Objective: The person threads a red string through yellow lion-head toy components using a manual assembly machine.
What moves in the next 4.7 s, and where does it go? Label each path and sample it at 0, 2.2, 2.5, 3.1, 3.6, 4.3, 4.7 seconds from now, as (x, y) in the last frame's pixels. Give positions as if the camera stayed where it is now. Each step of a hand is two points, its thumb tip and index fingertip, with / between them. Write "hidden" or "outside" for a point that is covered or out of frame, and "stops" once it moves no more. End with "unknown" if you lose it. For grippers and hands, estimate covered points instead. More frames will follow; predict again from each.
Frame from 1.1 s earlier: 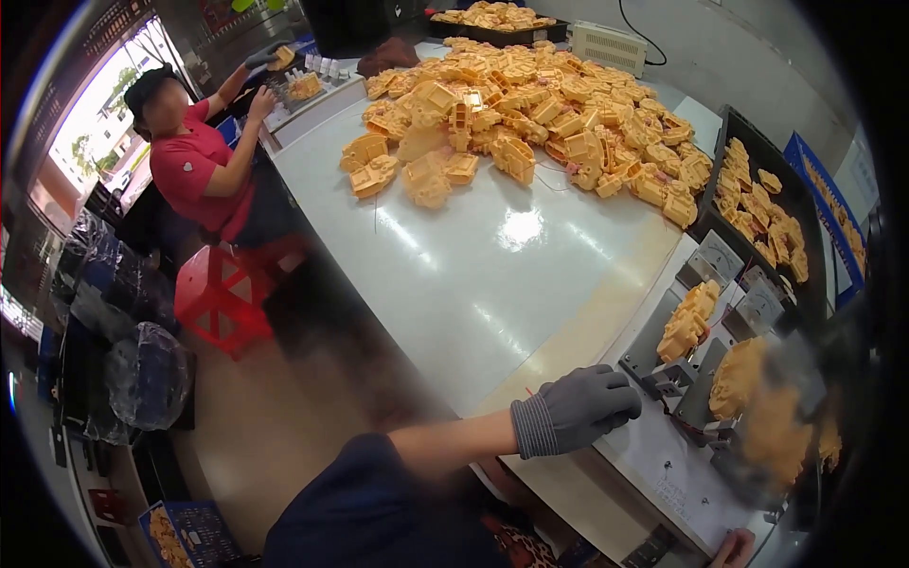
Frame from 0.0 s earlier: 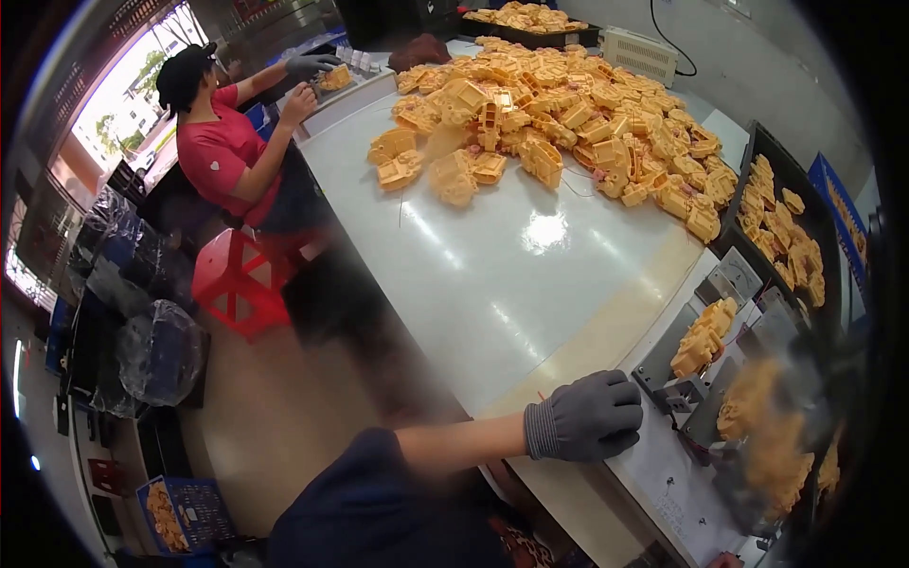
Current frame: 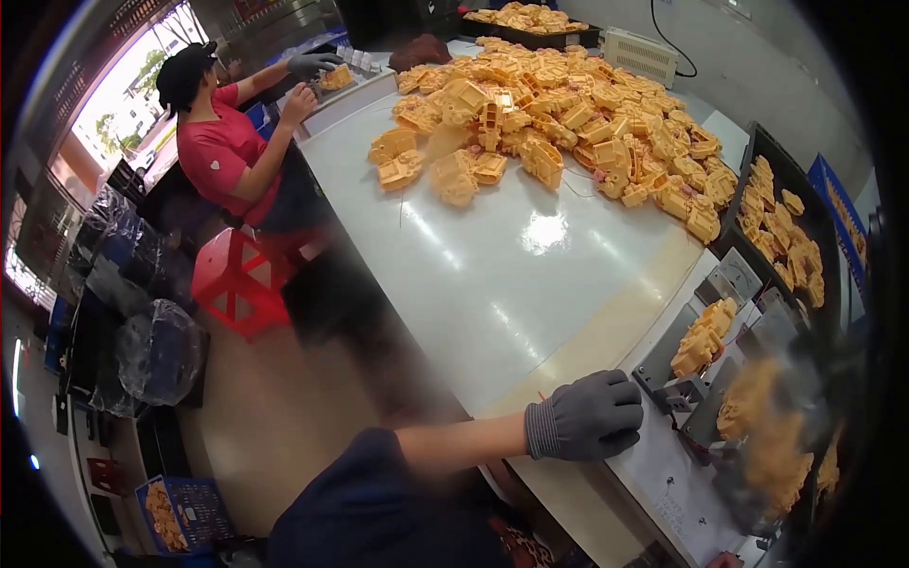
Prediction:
left hand: (631, 437)/(626, 427) (627, 430)/(624, 423) (629, 435)/(629, 426) (596, 390)/(602, 387) (621, 409)/(609, 394) (592, 383)/(595, 378) (589, 387)/(595, 383)
right hand: (721, 555)/(725, 556) outside outside outside outside outside outside

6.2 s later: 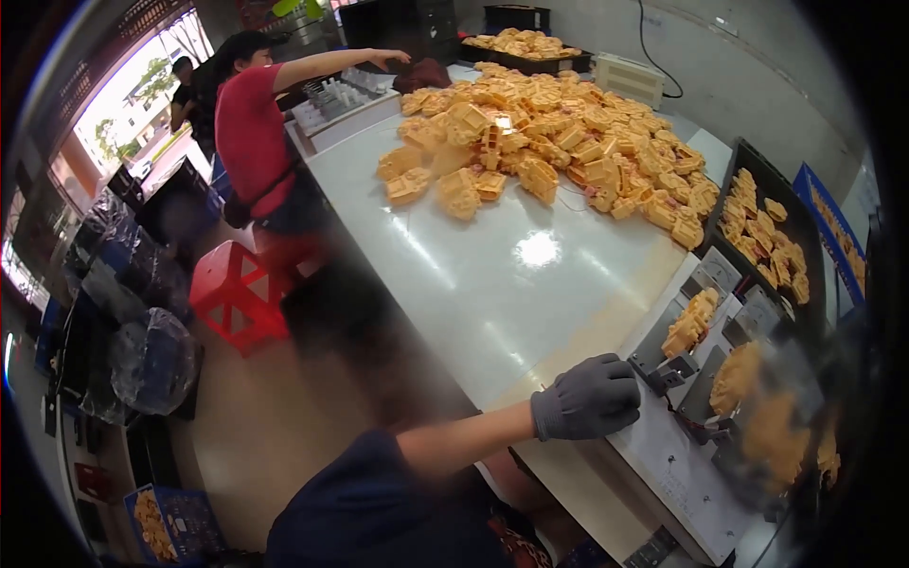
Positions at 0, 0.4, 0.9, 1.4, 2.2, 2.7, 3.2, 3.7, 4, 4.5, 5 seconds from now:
left hand: (634, 411)/(628, 405) (631, 408)/(623, 401) (630, 410)/(627, 403) (629, 411)/(627, 403) (630, 410)/(623, 402) (632, 409)/(626, 404) (632, 408)/(626, 402) (627, 413)/(626, 404) (599, 392)/(605, 385) (601, 385)/(610, 376) (662, 468)/(662, 461)
right hand: outside outside outside outside outside (725, 567)/outside outside outside outside (719, 538)/(727, 535) (709, 506)/(713, 501)

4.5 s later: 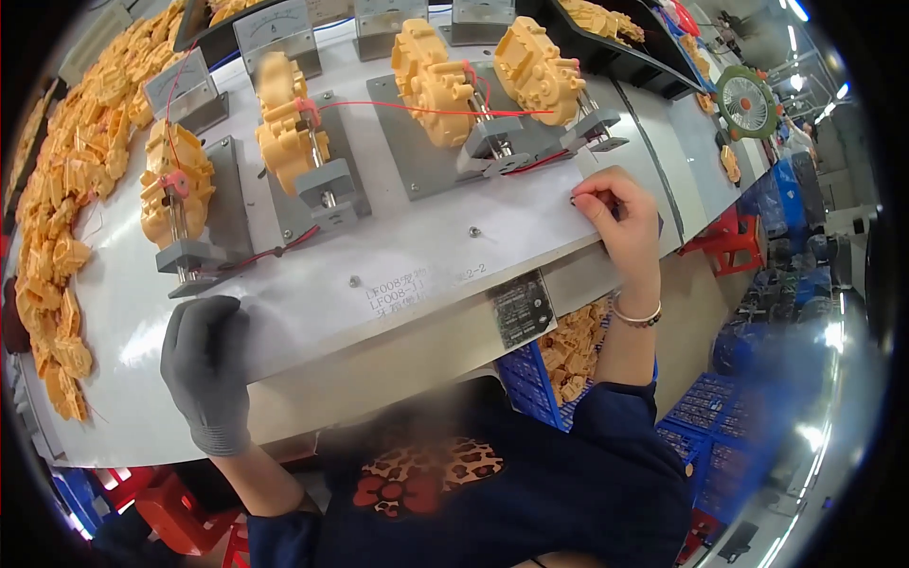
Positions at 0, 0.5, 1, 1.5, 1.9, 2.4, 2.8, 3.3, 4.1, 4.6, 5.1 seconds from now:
left hand: (230, 324)/(222, 311) (381, 276)/(375, 267) (395, 241)/(381, 230) (287, 281)/(271, 283) (279, 279)/(257, 287) (284, 280)/(262, 284) (276, 281)/(253, 282) (279, 282)/(255, 278) (275, 286)/(247, 286) (265, 307)/(251, 315) (353, 278)/(345, 277)
right hand: (576, 202)/(580, 189) (509, 203)/(506, 194) (506, 182)/(508, 170) (510, 187)/(512, 171) (502, 189)/(505, 175) (497, 193)/(507, 176) (524, 176)/(520, 163) (520, 184)/(515, 175) (514, 189)/(513, 182) (533, 210)/(534, 199) (571, 193)/(578, 188)

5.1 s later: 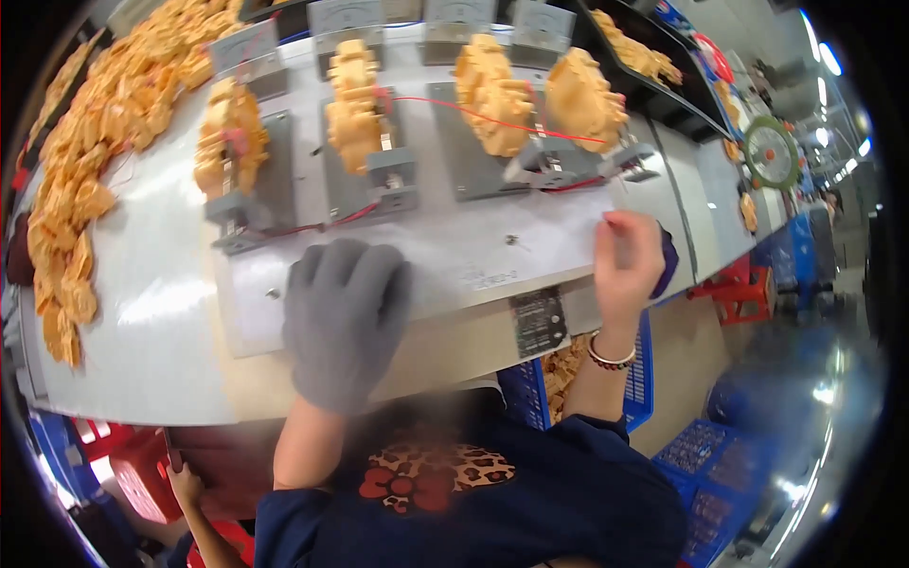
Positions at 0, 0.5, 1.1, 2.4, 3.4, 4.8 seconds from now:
left hand: (393, 269)/(388, 266) (290, 289)/(281, 295) (314, 265)/(294, 268) (324, 262)/(300, 265) (320, 267)/(298, 273) (320, 266)/(295, 278)
right hand: (603, 225)/(611, 221) (494, 277)/(496, 267) (519, 199)/(507, 184) (512, 205)/(499, 194) (518, 210)/(509, 195) (509, 214)/(503, 199)

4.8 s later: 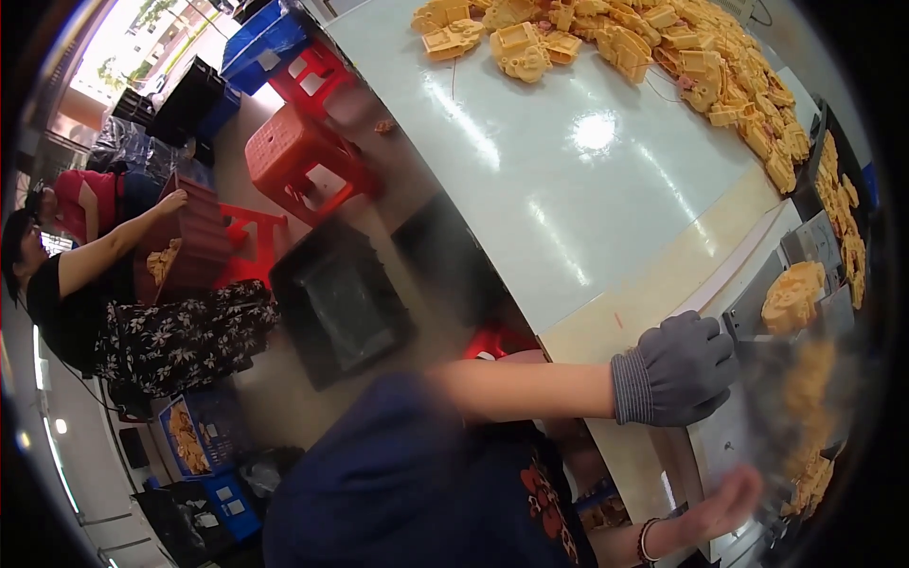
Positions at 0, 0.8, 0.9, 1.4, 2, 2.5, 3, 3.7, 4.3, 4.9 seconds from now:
left hand: (719, 391)/(711, 376) (718, 394)/(709, 379) (717, 396)/(706, 381) (716, 395)/(708, 379) (709, 405)/(702, 390) (705, 408)/(699, 392) (706, 408)/(700, 392) (732, 369)/(725, 350) (716, 391)/(708, 375) (726, 373)/(717, 358)
right hand: (740, 477)/(744, 466) (735, 483)/(741, 469) (734, 484)/(738, 472) (735, 483)/(739, 474) (725, 490)/(731, 480) (722, 494)/(729, 483) (723, 494)/(729, 483) (753, 456)/(756, 444) (740, 473)/(741, 463) (750, 460)/(750, 450)

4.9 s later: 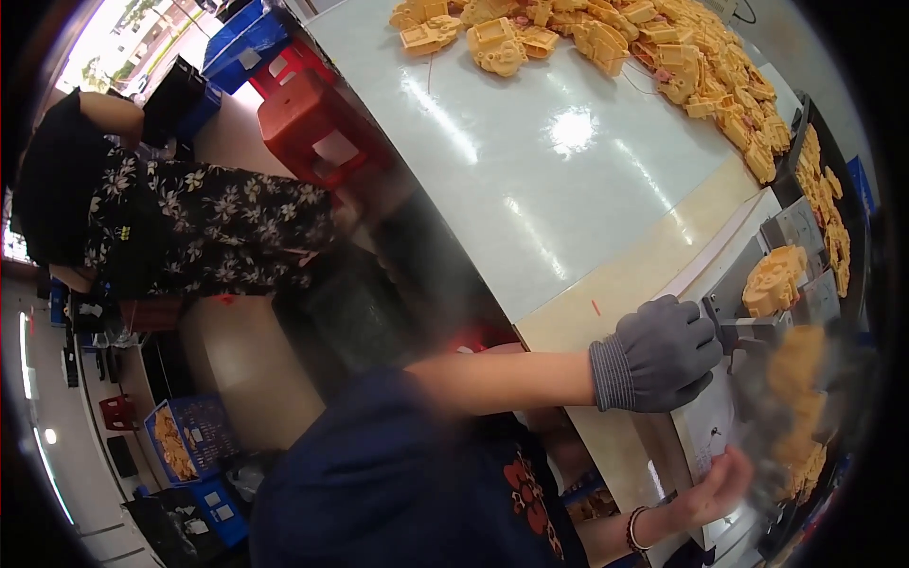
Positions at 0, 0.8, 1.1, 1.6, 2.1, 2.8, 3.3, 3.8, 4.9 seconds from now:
yellow plastic toy component: (775, 281) (775, 281) (775, 281) (775, 281) (775, 281) (795, 274) hidden hidden hidden
left hand: (700, 376)/(690, 361) (698, 377)/(689, 364) (692, 370)/(697, 357) (691, 373)/(697, 359) (662, 355)/(670, 348) (810, 284)/(804, 262) (844, 268)/(842, 259) (664, 368)/(669, 365) (664, 376)/(672, 371)
right hand: (728, 460)/(729, 450) (723, 468)/(727, 457) (721, 469)/(726, 457) (716, 473)/(721, 463) (678, 459)/(695, 451) (663, 409)/(732, 369) (699, 485)/(722, 475) (698, 452)/(709, 450) (698, 455)/(708, 450)

